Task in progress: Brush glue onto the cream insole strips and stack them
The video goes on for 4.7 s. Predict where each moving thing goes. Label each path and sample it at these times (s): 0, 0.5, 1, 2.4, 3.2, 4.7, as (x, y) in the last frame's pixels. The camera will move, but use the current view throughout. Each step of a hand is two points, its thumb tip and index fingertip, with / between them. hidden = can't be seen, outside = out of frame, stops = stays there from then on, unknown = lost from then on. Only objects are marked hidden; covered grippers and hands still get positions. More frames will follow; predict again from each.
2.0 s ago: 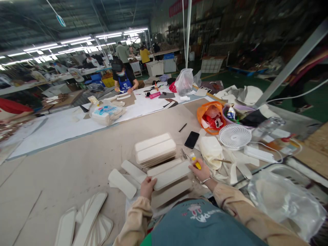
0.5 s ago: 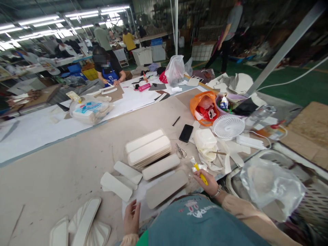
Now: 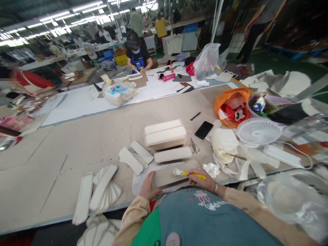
yellow-handled glue brush: (191, 175) (166, 176) (184, 172) (190, 174) (194, 174) (177, 178)
right hand: (191, 175)/(187, 176) (166, 179)/(164, 180) (182, 173)/(180, 174) (189, 177)/(186, 176) (192, 175)/(189, 174) (176, 179)/(173, 180)

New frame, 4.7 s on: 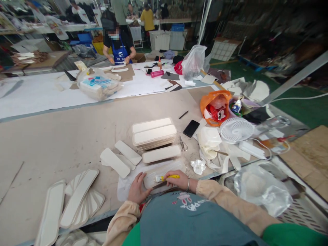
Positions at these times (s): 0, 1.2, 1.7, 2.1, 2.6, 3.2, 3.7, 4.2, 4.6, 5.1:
yellow-handled glue brush: (168, 178) (169, 174) (198, 167) (201, 168) (198, 167) (197, 158) (197, 167) (197, 167) (188, 158) (185, 158)
thin cream insole strip: (116, 163) (116, 163) (116, 163) (116, 163) (114, 162) (149, 175) (170, 183) (172, 179) (165, 174) (165, 173)
left hand: (150, 188)/(146, 174) (150, 188)/(146, 174) (145, 184)/(138, 171) (128, 174)/(124, 168) (123, 172)/(125, 172) (134, 180)/(136, 180) (152, 185)/(153, 188) (151, 180)/(151, 184) (145, 180)/(146, 184) (144, 180)/(145, 182)
right hand: (167, 180)/(164, 180) (168, 176)/(165, 176) (195, 167)/(192, 165) (197, 168)/(195, 165) (195, 167)/(194, 165) (195, 163)/(195, 161) (195, 168)/(196, 169) (192, 170)/(197, 169) (183, 165)/(187, 165) (180, 163)/(184, 164)

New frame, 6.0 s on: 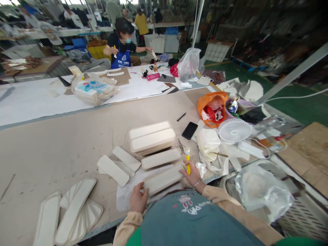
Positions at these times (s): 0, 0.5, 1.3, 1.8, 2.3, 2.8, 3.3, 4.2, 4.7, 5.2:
yellow-handled glue brush: (188, 161) (187, 163) (218, 135) (246, 125) (264, 143) (283, 153) (271, 168) (270, 150) (268, 151) (250, 148)
beige insole backing piece: (164, 180) (164, 181) (188, 170) (211, 167) (243, 179) (246, 185) (243, 187) (245, 186) (245, 188) (215, 179)
thin cream insole strip: (164, 180) (164, 180) (187, 170) (208, 166) (234, 176) (239, 182) (237, 184) (239, 183) (241, 186) (214, 178)
left hand: (146, 188)/(144, 184) (146, 188)/(144, 184) (169, 190)/(172, 180) (193, 179)/(192, 179) unknown
right hand: (182, 170)/(185, 166) (183, 171)/(185, 167) (211, 145)/(217, 139) (241, 139)/(242, 130) (250, 150)/(251, 141) (271, 160)/(267, 149) (260, 172)/(257, 162) (259, 154)/(264, 150) (259, 154)/(261, 151) unknown

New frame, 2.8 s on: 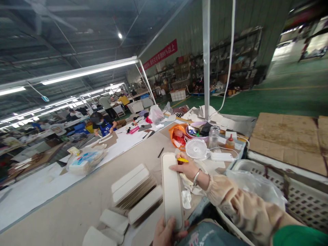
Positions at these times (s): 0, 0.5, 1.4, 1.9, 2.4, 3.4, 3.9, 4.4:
yellow-handled glue brush: (182, 160) (183, 171) (185, 159) (185, 161) (178, 162) (168, 165) (167, 162) (170, 162)
beige insole backing piece: (172, 191) (172, 194) (177, 193) (177, 194) (170, 199) (156, 196) stops
thin cream insole strip: (172, 191) (172, 194) (177, 193) (177, 194) (171, 198) (157, 196) stops
left hand: (175, 215)/(177, 211) (176, 219)/(178, 216) (179, 219)/(182, 216) (179, 221)/(181, 218) (169, 228)/(164, 217) (150, 218)/(154, 215) (152, 219)/(153, 219) (153, 220)/(153, 222)
right hand: (172, 168)/(179, 160) (171, 178)/(179, 171) (177, 165)/(185, 161) (177, 165)/(185, 162) unknown

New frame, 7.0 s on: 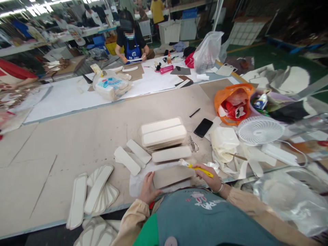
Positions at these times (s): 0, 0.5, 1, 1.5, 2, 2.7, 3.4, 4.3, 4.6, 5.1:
yellow-handled glue brush: (197, 169) (168, 179) (185, 174) (191, 173) (192, 172) (172, 180) (193, 174) (193, 175) (172, 181) (171, 176)
right hand: (197, 171)/(193, 168) (167, 181)/(164, 181) (183, 176)/(180, 175) (190, 175)/(186, 174) (191, 173)/(188, 172) (171, 181)/(168, 183) (192, 176)/(188, 176) (193, 176)/(189, 176) (173, 183)/(169, 183) (172, 178)/(169, 177)

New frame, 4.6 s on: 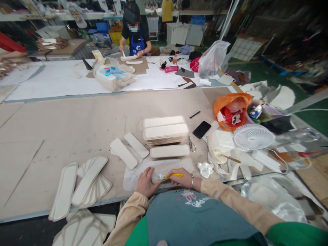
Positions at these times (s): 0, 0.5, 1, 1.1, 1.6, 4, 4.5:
yellow-handled glue brush: (171, 176) (170, 171) (200, 166) (205, 166) (167, 172) hidden hidden
right hand: (172, 178)/(168, 178) (172, 173)/(168, 172) (199, 167)/(195, 166) (202, 167)/(198, 166) (168, 174)/(165, 174) unknown

